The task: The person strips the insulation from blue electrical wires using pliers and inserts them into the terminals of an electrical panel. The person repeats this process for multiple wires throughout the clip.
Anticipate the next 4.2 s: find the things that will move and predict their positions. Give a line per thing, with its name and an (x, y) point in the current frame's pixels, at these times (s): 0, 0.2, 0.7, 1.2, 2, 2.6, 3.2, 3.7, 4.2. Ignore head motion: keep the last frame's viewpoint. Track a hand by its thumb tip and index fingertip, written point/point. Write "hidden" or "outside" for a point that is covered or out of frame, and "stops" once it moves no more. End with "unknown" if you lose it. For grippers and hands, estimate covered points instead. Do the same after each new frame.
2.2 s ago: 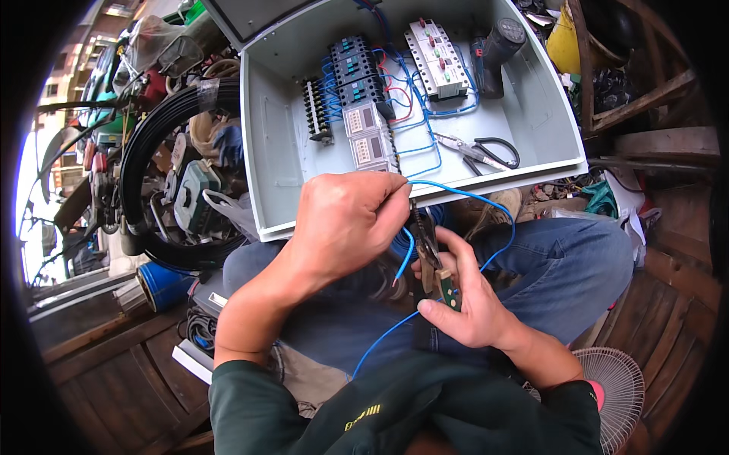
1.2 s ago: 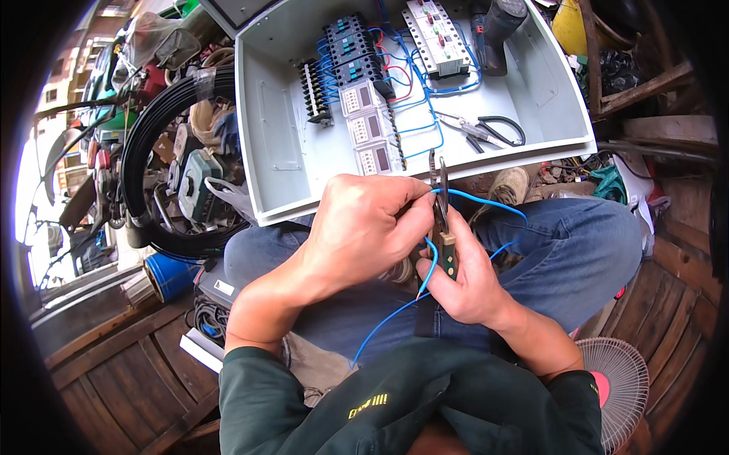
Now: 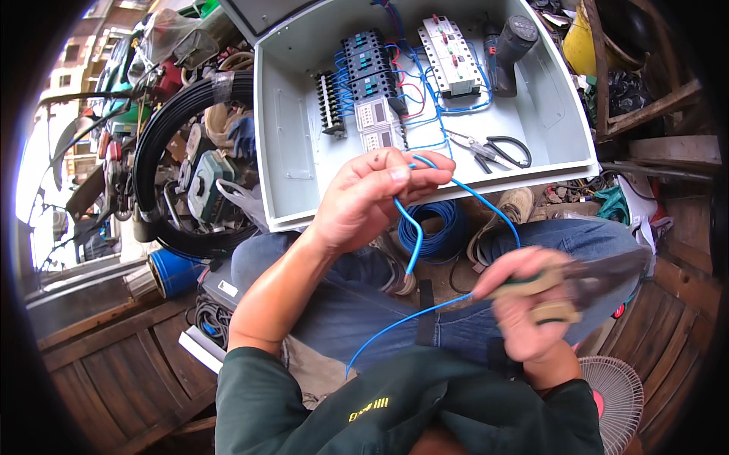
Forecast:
wire stripper pliers with tan and green handles: (564, 290) (557, 217) (587, 212) (557, 250) (550, 243) (537, 243) (549, 242) (568, 252) (563, 259)
long blue wire: (478, 293) (491, 273) (508, 291) (474, 290) (474, 298) (481, 287) (483, 278) (507, 267) (509, 288)
short bent blue wire piece: (415, 227) (434, 244) (437, 192) (471, 178) (469, 206) (469, 235) (477, 217) (480, 194) (499, 200)
left hand: (402, 169)/(401, 187) (426, 198)/(419, 211) (418, 177)/(430, 171) (444, 183)/(459, 171) (417, 174)/(444, 184) (424, 168)/(439, 196) (436, 219)/(449, 226) (408, 195)/(435, 208) (444, 201)/(470, 208)
right hand: (500, 291)/(517, 257) (505, 237)/(526, 206) (527, 235)/(546, 208) (483, 248)/(509, 229) (474, 252)/(506, 227) (481, 236)/(518, 211) (482, 225)/(522, 209) (498, 223)/(541, 202) (511, 210)/(554, 210)

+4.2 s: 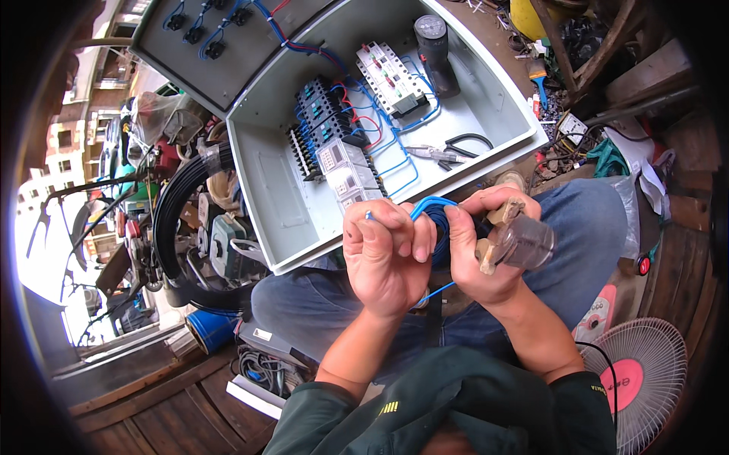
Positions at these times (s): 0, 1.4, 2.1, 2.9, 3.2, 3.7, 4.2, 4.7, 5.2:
wire stripper pliers with tan and green handles: (516, 241) (539, 240) (517, 261) (419, 294) (402, 300) (393, 301) (392, 302) (395, 301) (497, 336)
long blue wire: (451, 284) (462, 267) (459, 279) (439, 267) (427, 268) (421, 266) (423, 264) (416, 267) (437, 301)
short bent blue wire piece: (419, 207) (441, 226) (401, 231) (363, 259) (349, 283) (341, 292) (342, 292) (343, 298) (284, 240)
left hand: (354, 226)/(384, 224) (386, 244)/(407, 253) (326, 225)/(353, 242) (290, 288)/(324, 293) (291, 308)/(319, 313) (289, 318)/(316, 325) (293, 316)/(316, 323) (294, 329)/(317, 331) (242, 255)/(262, 248)
right hand: (451, 209)/(488, 197) (447, 220)/(490, 203) (442, 234)/(464, 212) (397, 350)/(385, 301) (391, 356)/(376, 328) (385, 352)/(373, 318) (382, 349)/(379, 319) (385, 344)/(385, 328) (457, 354)/(462, 322)

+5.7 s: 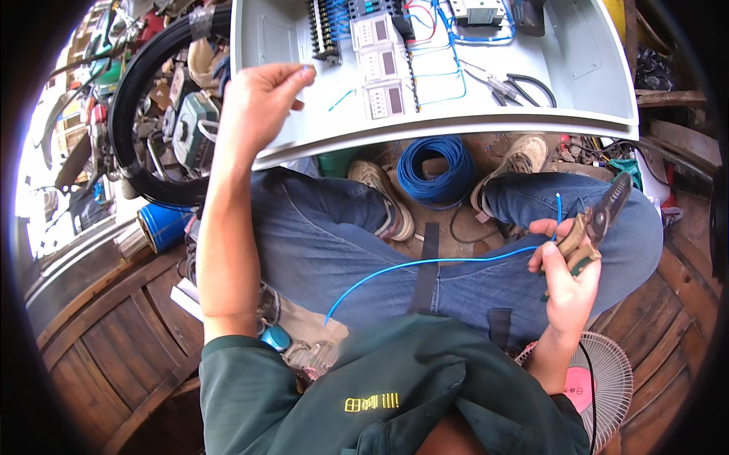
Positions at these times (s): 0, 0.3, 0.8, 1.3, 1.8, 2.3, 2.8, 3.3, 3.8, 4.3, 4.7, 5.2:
wire stripper pliers with tan and green handles: (590, 230) (589, 212) (547, 172) (536, 181) (565, 192) (577, 226) (524, 234) (543, 219) (526, 159) (523, 171) (537, 179) (538, 158)
long blue wire: (456, 260) (445, 238) (424, 226) (409, 250) (379, 250) (386, 245) (393, 243) (360, 268) (422, 252) (425, 247) (430, 256) (433, 252)
short blue wire piece: (346, 120) (382, 122) (439, 128) (443, 123) (442, 205) (451, 206) (447, 211) (447, 204) (456, 170) (444, 153) (434, 145) (439, 144)
left hand: (310, 72)/(307, 69) (376, 135)/(388, 116) (450, 195)/(469, 171) (417, 160)/(435, 144) (385, 169)/(409, 184) (401, 161)/(421, 180) (413, 161)/(433, 177) (424, 178)/(464, 173) (451, 155)/(458, 133) (430, 121)/(430, 101) (399, 99)/(411, 90) (419, 105)/(428, 90)
right hand: (550, 246)/(558, 224) (544, 243)/(545, 214) (496, 195)/(492, 177) (481, 206)/(478, 189) (485, 215)/(503, 178) (500, 214)/(525, 179) (470, 204)/(501, 190) (471, 201)/(505, 182) (462, 190)/(478, 175) (463, 190)/(488, 164) (463, 189)/(486, 165) (481, 180)/(491, 160)

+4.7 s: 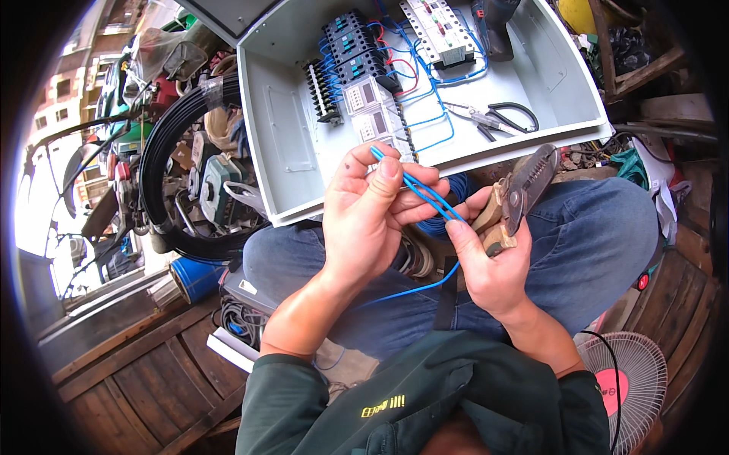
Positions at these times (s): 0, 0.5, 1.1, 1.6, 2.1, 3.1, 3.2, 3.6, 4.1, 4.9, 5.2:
wire stripper pliers with tan and green handles: (515, 202) (513, 183) (518, 202) (517, 190) (519, 192) (506, 187) (507, 177) (487, 173) (460, 154) (376, 220) (375, 203)
long blue wire: (433, 284) (436, 281) (429, 284) (430, 282) (429, 283) (417, 275) (418, 277) (408, 277) (416, 272) (400, 233) (404, 230)
short blue wire piece: (419, 192) (424, 191) (430, 187) (434, 187) (433, 186) (405, 176) (401, 175) (373, 171) (376, 180) (297, 167) (298, 166)
left hand: (384, 161)/(393, 150) (399, 164)/(406, 148) (427, 183)/(427, 161) (427, 177)/(426, 145) (412, 171)/(424, 145) (383, 163)/(395, 148) (377, 163)/(390, 148) (341, 160)/(354, 147) (347, 160)/(358, 149) (263, 167)/(271, 152) (264, 168)/(269, 151)
right hand: (451, 224)/(468, 200) (464, 213)/(473, 194) (459, 222)/(477, 201) (464, 219)/(477, 198) (464, 223)/(476, 199) (453, 212)/(465, 192) (451, 206)/(461, 188) (426, 206)/(438, 182) (417, 206)/(429, 179) (347, 272)/(343, 232) (341, 255)/(345, 212)

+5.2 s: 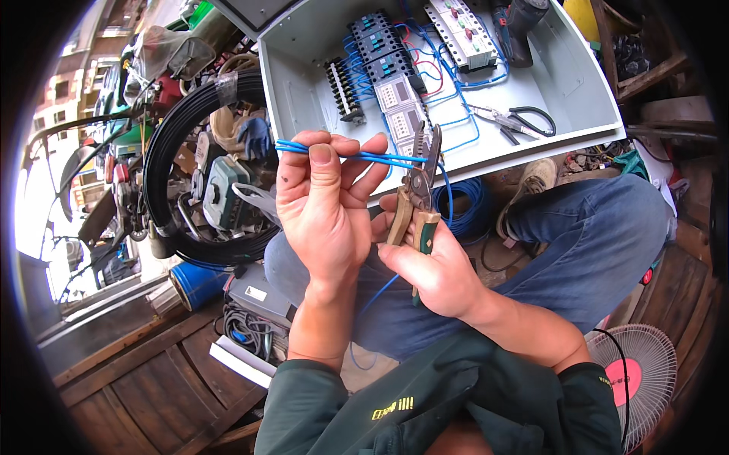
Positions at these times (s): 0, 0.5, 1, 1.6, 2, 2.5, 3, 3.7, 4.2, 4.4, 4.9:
wire stripper pliers with tan and green handles: (419, 199) (420, 194) (422, 191) (622, 290) (586, 250) (545, 145) (535, 137) (488, 179) (489, 179) (488, 176) (496, 175)
long blue wire: (449, 225) (451, 227) (397, 295) (397, 295) (440, 294) (459, 231) (468, 222) (425, 258) (423, 255) (422, 256) (394, 234)
short blue wire piece: (351, 156) (354, 154) (352, 153) (339, 124) (366, 143) stops
short blue wire piece: hidden hidden (361, 151) (420, 184) (455, 206) (458, 193) (477, 181) (405, 181) (424, 177) (423, 176) (352, 149)
left hand: (314, 155)/(320, 138) (319, 153)/(326, 137) (314, 146)/(323, 131) (343, 133)/(331, 137) (444, 209)/(441, 197) (457, 206)/(458, 192) (470, 187)/(479, 170) (360, 153)/(382, 148) (399, 150)/(413, 129) (401, 150)/(415, 131) (320, 127)/(337, 113)
right hand: (386, 251)/(384, 209) (388, 238)/(390, 211) (391, 233)/(393, 227) (585, 300)/(605, 266) (550, 269)/(559, 247) (496, 192)/(497, 170) (487, 194)/(488, 172) (462, 216)/(456, 211) (466, 209)/(459, 206) (464, 208)/(457, 205) (460, 211)/(449, 191)

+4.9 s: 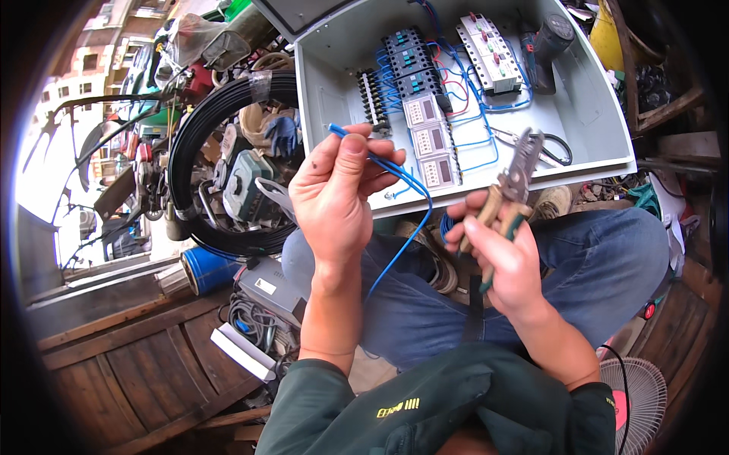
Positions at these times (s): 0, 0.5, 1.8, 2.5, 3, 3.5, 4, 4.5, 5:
wire stripper pliers with tan and green handles: (508, 198) (398, 270) (381, 227) (549, 289) (487, 300) (488, 283) (449, 322) (440, 313) (474, 301)
long blue wire: (408, 243) (382, 246) (356, 306) (433, 333) (427, 332) (438, 308) (445, 278) (437, 280) (406, 280)
short blue wire piece: (378, 162) (337, 165) (329, 173) (342, 151) (355, 163) (399, 156) stops
short blue wire piece: hidden hidden hidden (345, 148) (343, 125) (388, 228) (432, 258) (438, 256) (427, 228)
left hand: (351, 138)/(368, 127) (296, 145)/(312, 130) (285, 151)/(302, 135) (322, 125)/(325, 120) (347, 125)/(340, 122) (402, 199)/(406, 194) (452, 235)/(457, 234) (459, 232)/(463, 232) (441, 195)/(445, 196)
right hand: (471, 229)/(463, 209) (385, 325)/(356, 296) (357, 272)/(353, 244) (493, 320)/(502, 304) (466, 327)/(463, 307) (458, 306)/(462, 286) (429, 353)/(416, 327) (431, 347)/(418, 323) (454, 337)/(432, 304)

